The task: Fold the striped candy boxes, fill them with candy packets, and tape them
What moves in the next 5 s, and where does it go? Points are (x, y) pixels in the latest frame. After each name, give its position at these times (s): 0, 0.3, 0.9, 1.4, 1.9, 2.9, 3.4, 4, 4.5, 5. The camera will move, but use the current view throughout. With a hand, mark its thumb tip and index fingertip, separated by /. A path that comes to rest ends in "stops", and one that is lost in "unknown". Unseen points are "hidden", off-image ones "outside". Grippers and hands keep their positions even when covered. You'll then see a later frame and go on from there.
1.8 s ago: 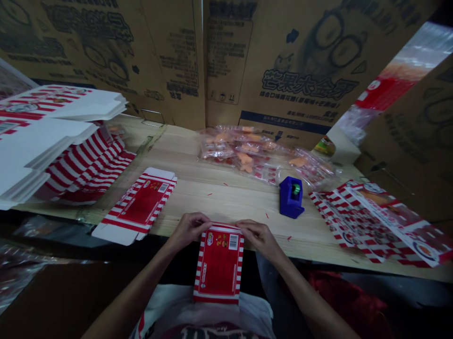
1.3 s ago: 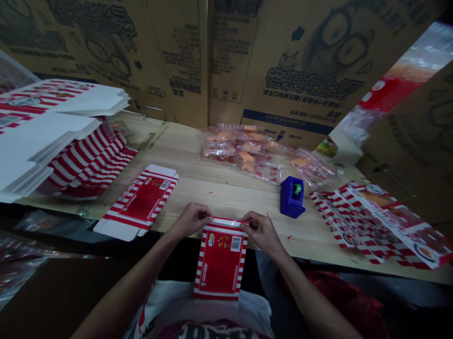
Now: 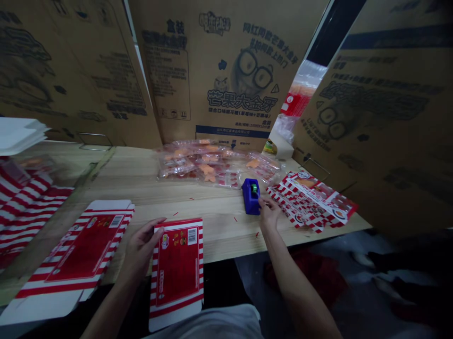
red-and-white striped candy box: (178, 266) (170, 274) (167, 295) (164, 278) (178, 252) (167, 267) (163, 251) (169, 249) (168, 248) (194, 275)
clear candy packet: (219, 176) (219, 176) (219, 176) (219, 176) (219, 177) (210, 202) (233, 242) (220, 232) (205, 233) hidden
left hand: (165, 229)/(165, 220) (167, 227)/(167, 222) (188, 237)/(191, 232) (171, 231)/(175, 228) (168, 264)/(166, 234) (178, 294)/(188, 238) (185, 260)/(178, 224) (188, 275)/(186, 226) (188, 262)/(182, 221) (182, 253)/(173, 228)
right hand: (260, 199)/(257, 202) (258, 211)/(257, 216) (197, 250)/(207, 249) (190, 233)/(188, 234) (208, 180)/(209, 177) (197, 190)/(189, 188) (221, 213)/(211, 209) (229, 217)/(228, 208) (201, 240)/(205, 226) (212, 234)/(216, 225)

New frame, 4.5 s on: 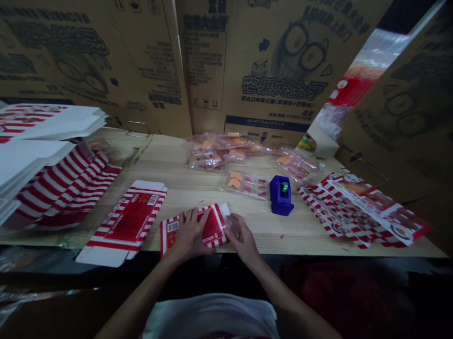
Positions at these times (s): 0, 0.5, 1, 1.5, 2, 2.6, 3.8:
red-and-white striped candy box: (194, 232) (220, 261) (221, 280) (220, 282) (223, 280) (220, 285) (215, 282)
left hand: (211, 248)/(208, 209) (207, 238)/(200, 215) (209, 247)/(206, 241) (203, 243)/(203, 233) (202, 238)/(203, 240) (206, 243)/(207, 248) (213, 237)/(211, 240)
right hand: (226, 231)/(230, 217) (236, 226)/(240, 218) (238, 239)/(237, 244) (231, 239)/(229, 238) (228, 235)/(230, 237) (231, 241)/(233, 248) (287, 214)/(284, 219)

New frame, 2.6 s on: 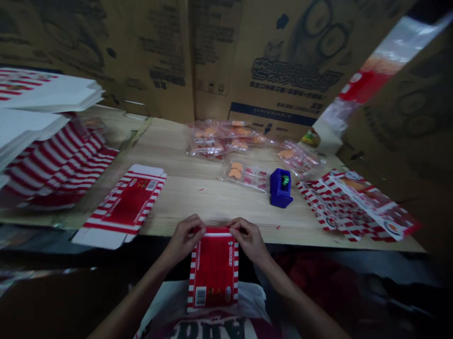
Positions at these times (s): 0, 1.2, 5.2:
red-and-white striped candy box: (214, 268) (212, 265) (390, 197)
right hand: (230, 229)/(231, 235) (286, 205)/(282, 210) unknown

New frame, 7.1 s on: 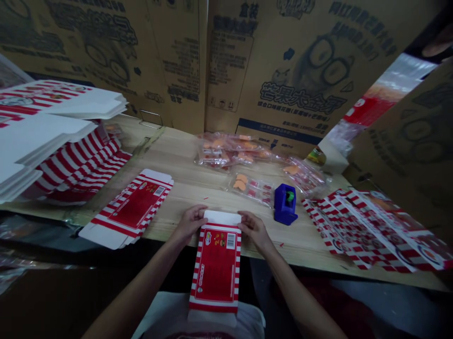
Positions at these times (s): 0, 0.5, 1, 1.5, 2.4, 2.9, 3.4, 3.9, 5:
red-and-white striped candy box: (217, 264) (217, 273) (220, 273) (219, 269) (196, 254) (192, 276) (197, 260) (204, 234) (204, 221)
clear candy packet: (253, 188) (253, 188) (253, 188) (253, 188) (253, 188) (253, 188) (253, 188) (251, 186) (256, 232)
left hand: (210, 219)/(209, 216) (210, 229)/(212, 230) (215, 227)/(212, 233) (213, 228)/(212, 227) (216, 210)/(212, 210) (225, 232)/(223, 235) (216, 218)/(216, 219) (192, 242)/(198, 213) (214, 243)/(218, 207)
right hand: (237, 224)/(238, 218) (234, 235)/(236, 232) (238, 232)/(241, 234) (280, 216)/(280, 214) (293, 223)/(288, 226) (223, 244)/(231, 247) (226, 230)/(218, 228) (246, 176)/(244, 176) (241, 217)/(233, 212)

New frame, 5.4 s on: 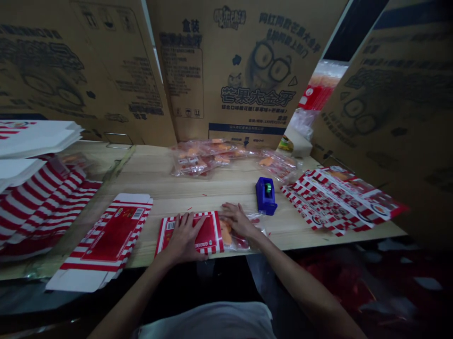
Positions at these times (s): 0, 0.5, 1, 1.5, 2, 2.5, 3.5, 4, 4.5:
red-and-white striped candy box: (190, 234) (193, 237) (195, 224) (215, 264) (210, 281) (210, 286) (209, 285) stops
left hand: (203, 257)/(204, 217) (206, 263)/(207, 220) (211, 238)/(189, 205) (199, 250)/(193, 226) (194, 242)/(188, 249) (192, 247)/(195, 252) (197, 250)/(200, 245) (197, 244)/(194, 245) (201, 242)/(198, 243)
right hand: (225, 217)/(218, 216) (249, 224)/(247, 219) (221, 232)/(233, 233) (229, 233)/(227, 223) (223, 238)/(226, 232) (221, 240)/(222, 247) (223, 248)/(217, 248) (276, 200)/(276, 203) unknown

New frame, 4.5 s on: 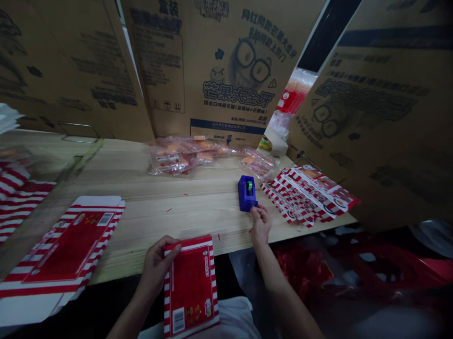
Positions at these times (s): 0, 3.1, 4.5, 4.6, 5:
red-and-white striped candy box: (190, 286) (307, 178) stops
red-and-white striped candy box: (65, 250) (60, 246) (159, 252) (162, 242) (173, 242)
left hand: (181, 246)/(178, 247) (84, 233)/(46, 219) (172, 268)/(157, 226) (168, 264)/(146, 222) (169, 250)/(147, 221)

